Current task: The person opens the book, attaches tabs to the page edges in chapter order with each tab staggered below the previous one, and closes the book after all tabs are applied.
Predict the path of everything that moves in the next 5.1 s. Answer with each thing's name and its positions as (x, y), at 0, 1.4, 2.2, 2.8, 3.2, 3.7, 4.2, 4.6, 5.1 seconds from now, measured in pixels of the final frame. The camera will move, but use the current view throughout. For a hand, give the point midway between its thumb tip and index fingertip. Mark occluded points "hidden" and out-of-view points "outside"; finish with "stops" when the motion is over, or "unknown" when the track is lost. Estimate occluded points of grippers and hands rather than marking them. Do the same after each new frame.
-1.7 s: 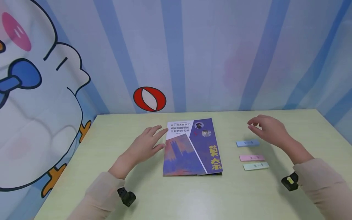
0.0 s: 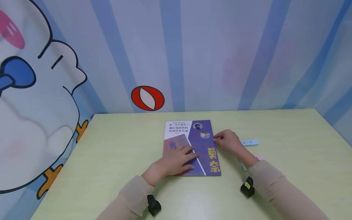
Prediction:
purple art book with teal pages: (191, 148) (190, 146) (190, 145) (189, 144) (188, 145) (187, 146) (185, 148) (184, 147) (180, 146)
left hand: (195, 157) (195, 156) (198, 146) (201, 136) (201, 129) (196, 124) (186, 124) (178, 124) (166, 122)
right hand: (211, 137) (210, 133) (206, 126) (202, 121) (198, 119) (192, 117) (184, 118) (177, 122) (170, 127)

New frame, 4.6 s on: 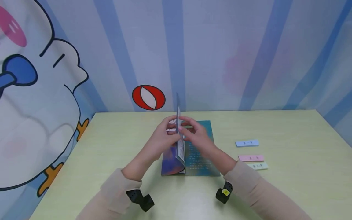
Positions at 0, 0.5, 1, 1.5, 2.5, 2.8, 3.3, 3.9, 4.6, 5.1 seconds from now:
purple art book with teal pages: (184, 147) (181, 146) (175, 144) (166, 144) (164, 146) stops
left hand: (179, 124) (167, 122) (150, 120) (130, 125) (117, 144) (118, 149) (119, 150) (144, 137) (161, 137) (162, 136)
right hand: (178, 121) (170, 126) (164, 135) (158, 147) (155, 163) (156, 164) unknown

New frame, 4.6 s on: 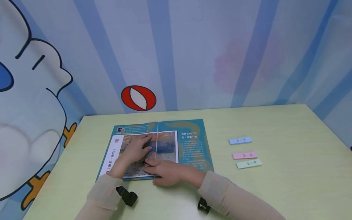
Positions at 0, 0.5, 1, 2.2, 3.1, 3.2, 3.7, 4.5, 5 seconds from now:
left hand: (154, 138) (155, 138) (157, 138) (180, 143) (200, 136) (202, 135) (216, 137) (226, 138) (226, 140)
right hand: (150, 170) (158, 169) (176, 167) (206, 155) (234, 137) (235, 137) (237, 137) (236, 139) (234, 140)

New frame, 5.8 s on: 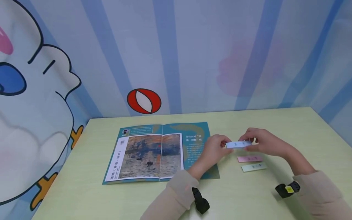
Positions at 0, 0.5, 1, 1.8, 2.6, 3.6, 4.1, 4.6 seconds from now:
blue sticky tab pad: (239, 145) (236, 152) (234, 163) (233, 167) (232, 166) (229, 164) stops
blue labeled sticky tab: (239, 144) (236, 152) (234, 162) (233, 166) (232, 166) (230, 163) stops
left hand: (228, 144) (226, 151) (224, 161) (223, 165) (221, 165) (220, 162) stops
right hand: (235, 144) (233, 152) (232, 162) (231, 165) (232, 163) (232, 158) (232, 160) (231, 162)

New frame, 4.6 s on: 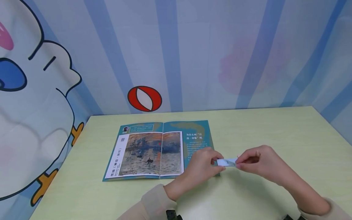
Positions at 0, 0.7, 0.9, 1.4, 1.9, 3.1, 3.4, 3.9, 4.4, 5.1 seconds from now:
right hand: (231, 161) (230, 163) (229, 164) (229, 165) (228, 166) (228, 168) (228, 169) (228, 170) stops

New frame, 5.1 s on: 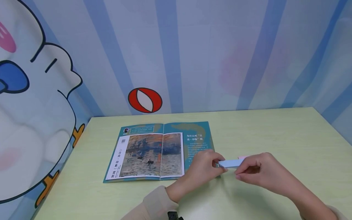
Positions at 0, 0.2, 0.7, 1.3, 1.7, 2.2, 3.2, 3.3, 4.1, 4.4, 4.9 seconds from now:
blue sticky tab pad: (231, 163) (231, 163) (231, 164) (235, 173) (234, 183) (231, 190) stops
blue labeled sticky tab: (230, 170) (231, 170) (232, 168) (233, 159) (233, 155) (230, 149) (219, 128) (218, 128) (214, 128) stops
left hand: (222, 162) (222, 162) (222, 162) (224, 170) (223, 178) (219, 186) (202, 141) (201, 137) (205, 132) (206, 132) (208, 133)
right hand: (231, 171) (232, 170) (233, 166) (240, 153) (240, 149) (236, 144) (222, 125) (221, 124) (217, 124) stops

